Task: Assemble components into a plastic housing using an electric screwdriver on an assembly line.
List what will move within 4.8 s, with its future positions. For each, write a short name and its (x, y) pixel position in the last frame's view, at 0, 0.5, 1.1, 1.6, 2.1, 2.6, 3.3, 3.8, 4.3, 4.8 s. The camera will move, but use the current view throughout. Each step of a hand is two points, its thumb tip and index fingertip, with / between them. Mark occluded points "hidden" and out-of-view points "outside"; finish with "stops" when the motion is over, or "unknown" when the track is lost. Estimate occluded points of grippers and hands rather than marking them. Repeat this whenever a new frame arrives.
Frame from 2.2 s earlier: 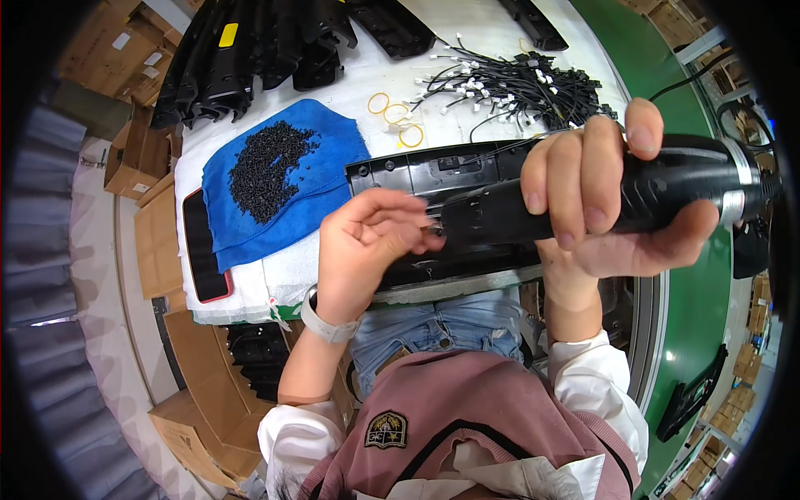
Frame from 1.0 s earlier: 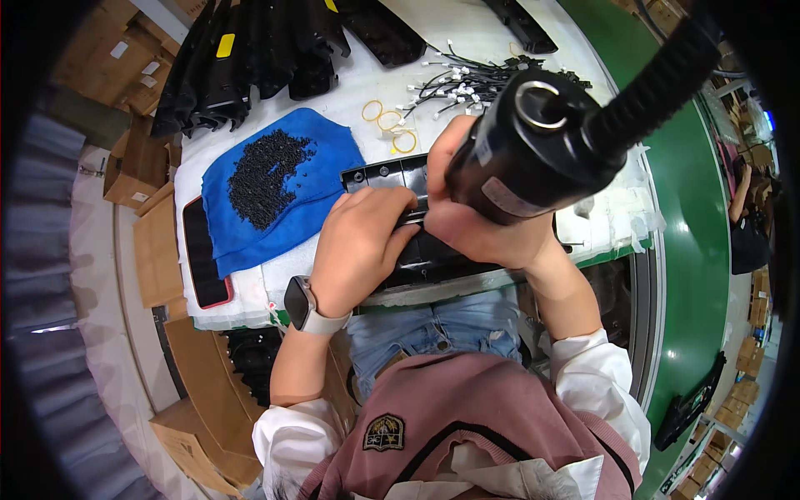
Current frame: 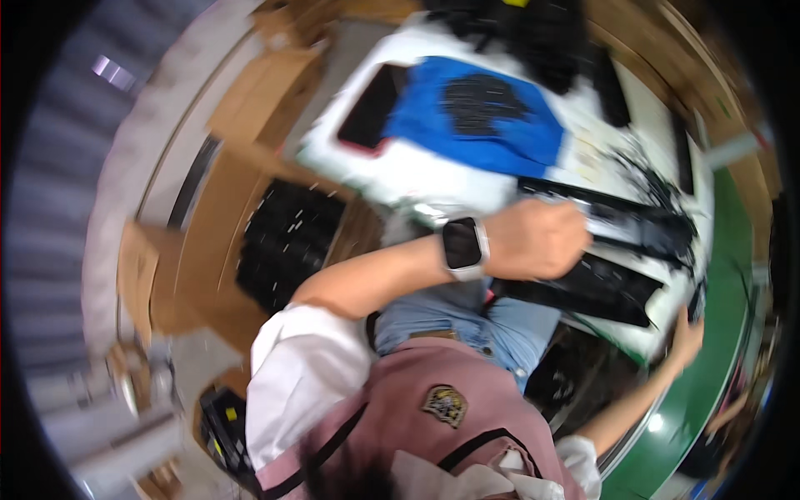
black plastic housing: (606, 222) (236, 243) hidden hidden hidden hidden hidden hidden hidden hidden
black plastic housing: (581, 285) (250, 240) hidden hidden hidden hidden hidden hidden hidden hidden
black plastic housing: hidden hidden hidden hidden hidden hidden hidden (618, 178) (607, 234) (604, 235)
black plastic housing: hidden hidden hidden hidden hidden hidden hidden (584, 198) (557, 267) (581, 275)
left hand: (561, 252)/(564, 238) (268, 266)/(273, 263) (363, 243)/(370, 242) (354, 247)/(361, 246) (350, 263)/(353, 267) (275, 170)/(276, 167) (466, 135)/(471, 127) (552, 214)/(579, 206) (534, 278)/(563, 269) (565, 263)/(575, 250)
right hand: (684, 305)/(701, 309) (693, 295)/(707, 305) (692, 303)/(705, 315) (687, 302)/(705, 306) (693, 306)/(707, 316) (673, 173)/(685, 164) (567, 24)/(571, 26) (646, 228)/(646, 197) (632, 227)/(627, 213) (656, 222)/(657, 207)

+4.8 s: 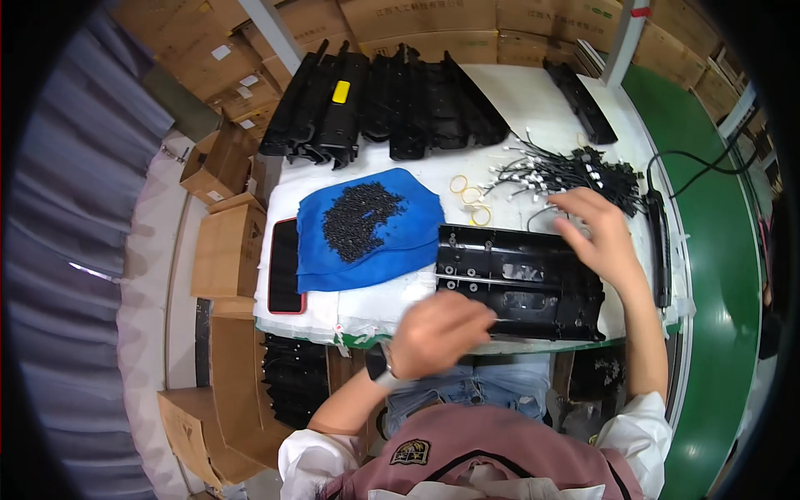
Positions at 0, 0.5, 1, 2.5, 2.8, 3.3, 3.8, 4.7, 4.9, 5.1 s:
black electric screwdriver: (659, 247) (660, 240) (678, 241) (682, 338) (692, 366) (690, 371) (677, 347) (620, 304) (604, 295) (596, 289)
black cable with white connector: hidden hidden hidden hidden hidden (594, 163) (519, 272) (448, 261) (443, 262) (453, 262)
left hand: (477, 322)/(479, 309) (366, 214)/(360, 215) (348, 200)/(342, 206) (568, 344)/(584, 300) (612, 224)/(609, 222) (613, 181)/(618, 178) (526, 269)/(531, 261) (530, 276)/(529, 272) (528, 277)/(527, 271) (536, 278)/(531, 273)
right hand: (565, 221)/(561, 204) (660, 243)/(674, 228) (671, 222)/(680, 224) (729, 353)/(723, 313) (726, 385)/(726, 349) (723, 385)/(722, 355) (721, 370)/(720, 327) (589, 342)/(608, 279) (559, 321)/(583, 276) (568, 306)/(591, 272)

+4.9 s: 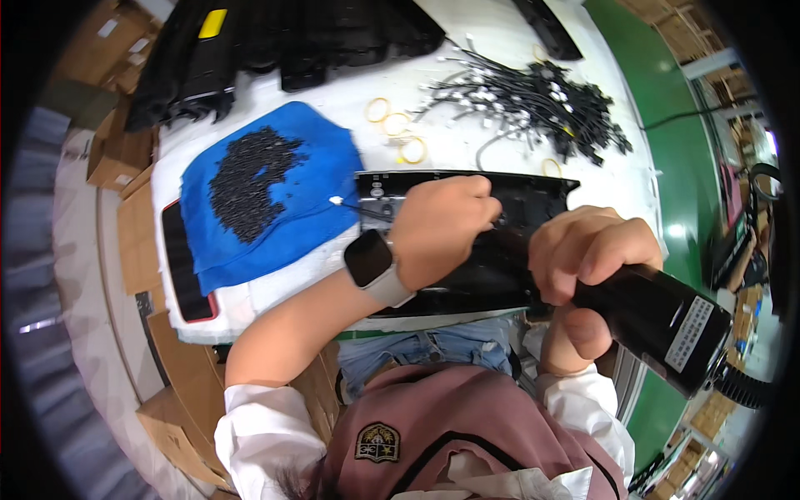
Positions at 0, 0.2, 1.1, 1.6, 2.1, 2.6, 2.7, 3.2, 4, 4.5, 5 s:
black electric screwdriver: (619, 300) (615, 299) (654, 360) (666, 365) (665, 367) (667, 345) (666, 336) (645, 339) (659, 318) (635, 303) (630, 311)
black cable with white connector: (372, 214) (386, 211) (430, 220) stops
left hand: (487, 226)/(485, 220) (496, 226)/(490, 221) (273, 159)/(269, 160) (284, 166)/(277, 153) (276, 165)/(272, 160) (375, 211)/(388, 197) (410, 244)/(419, 228) (445, 284)/(457, 264) (437, 250)/(437, 239) (422, 226)/(426, 215) (419, 228)/(429, 217)
right hand: (557, 337)/(593, 273) (577, 330)/(603, 264) (611, 403)/(650, 331) (627, 428)/(659, 332) (629, 423)/(663, 329) (671, 427)/(709, 334) (693, 421)/(726, 334) (688, 422)/(720, 345) (674, 376)/(689, 291) (594, 355)/(619, 265) (544, 338)/(581, 273)

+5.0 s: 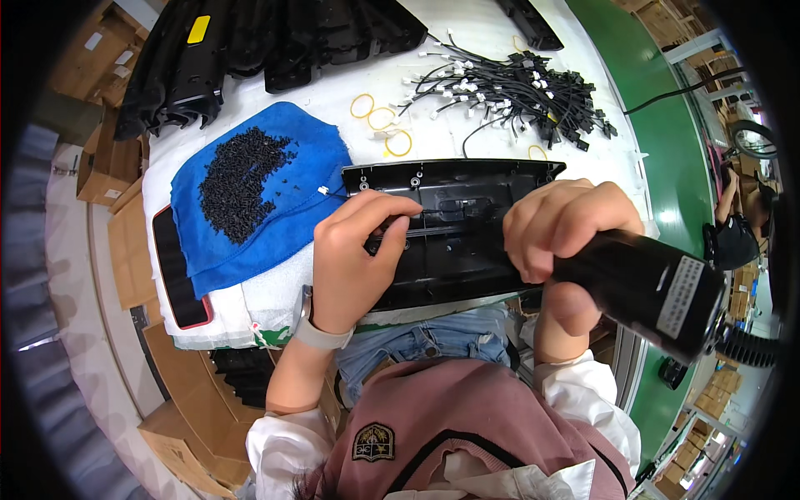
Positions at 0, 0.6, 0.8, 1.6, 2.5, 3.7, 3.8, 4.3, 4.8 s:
black electric screwdriver: (619, 275) (640, 284) (644, 288) (641, 300) (655, 330) (653, 323) (652, 321) (649, 335) (644, 376)
black cable with white connector: hidden hidden hidden hidden (570, 120) (437, 50) (461, 10) (475, 73) (554, 223)
left hand: (403, 219)/(411, 207) (406, 223)/(406, 212) (439, 259)/(448, 244) (469, 295)/(479, 273) (538, 135)/(546, 126) (359, 69)/(358, 57) (375, 44)/(370, 32) (412, 74)/(404, 66) (460, 242)/(461, 239)
right hand: (534, 311)/(564, 242) (642, 356)/(645, 268) (707, 344)/(705, 282) (701, 342)/(693, 290) (695, 364)/(693, 322) (673, 349)/(669, 305) (671, 349)/(666, 304) (667, 362)/(664, 318) (641, 435)/(650, 406)

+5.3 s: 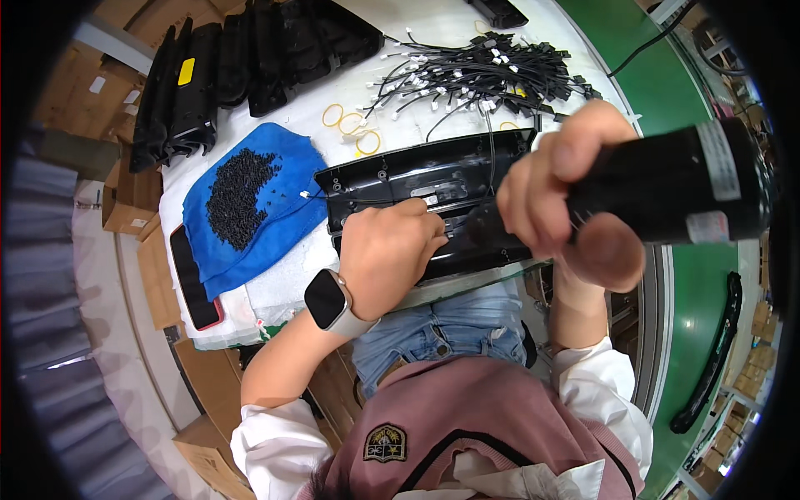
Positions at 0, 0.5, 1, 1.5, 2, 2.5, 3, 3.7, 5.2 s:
black electric screwdriver: (631, 194) (576, 154) (524, 131) (594, 203) (611, 220) (623, 249) (612, 263) (528, 147) (622, 126)
black plastic housing: (422, 179) (422, 179) (422, 179) (422, 179) (422, 179) (422, 179) (422, 179) (422, 179) (456, 169)
black plastic housing: (462, 244) (462, 244) (462, 244) (462, 244) (462, 244) (462, 244) (462, 244) (462, 244) (463, 187)
black cable with white connector: (491, 175) (480, 130) (471, 152) (457, 184) (457, 184) (457, 184) (457, 184) hidden (501, 142)
left hand: (438, 240)/(432, 235) (437, 240)/(433, 237) (431, 238)/(431, 238) (302, 183)/(301, 180) (272, 184)/(266, 193) (418, 273)/(421, 250) (418, 270)/(425, 249) (429, 293)/(430, 267) (423, 196)/(416, 131)
right hand: (631, 236)/(577, 127) (495, 189)/(496, 112) (434, 173)/(459, 139) (622, 232)/(584, 155) (665, 261)/(616, 163) (726, 297)/(707, 211) (705, 343)/(694, 249) (478, 167)/(468, 122) (620, 133)/(642, 111)

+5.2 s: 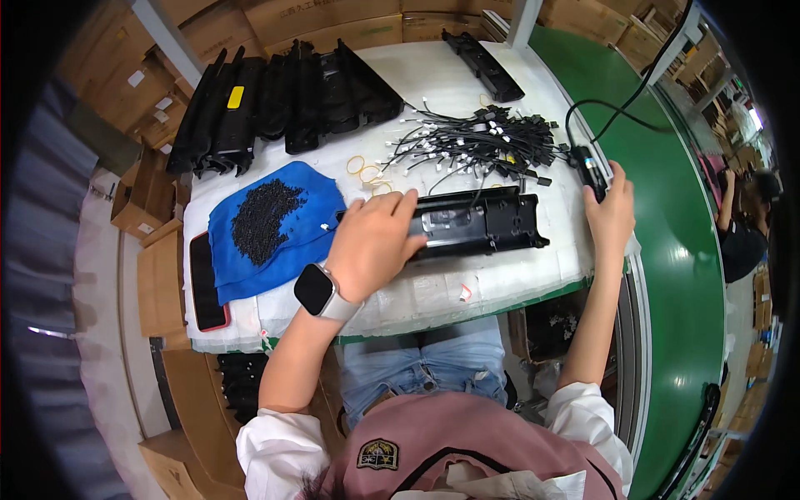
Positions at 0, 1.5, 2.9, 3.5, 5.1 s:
black electric screwdriver: (592, 181) hidden (583, 195) stops
black plastic housing: (444, 215) (284, 448) hidden hidden hidden
black plastic housing: (450, 234) (302, 452) hidden hidden hidden
black plastic housing: hidden hidden hidden (367, 73) (419, 225)
black plastic housing: hidden hidden hidden (348, 106) (430, 279)
left hand: (417, 239)/(416, 185) (291, 451)/(289, 453) (247, 271)/(239, 264) (261, 275)/(250, 262) (291, 231)/(287, 228)
right hand: (593, 189)/(612, 166) (301, 309)/(301, 300) (307, 90)/(318, 81) (422, 114)/(411, 98) (476, 207)/(457, 190)

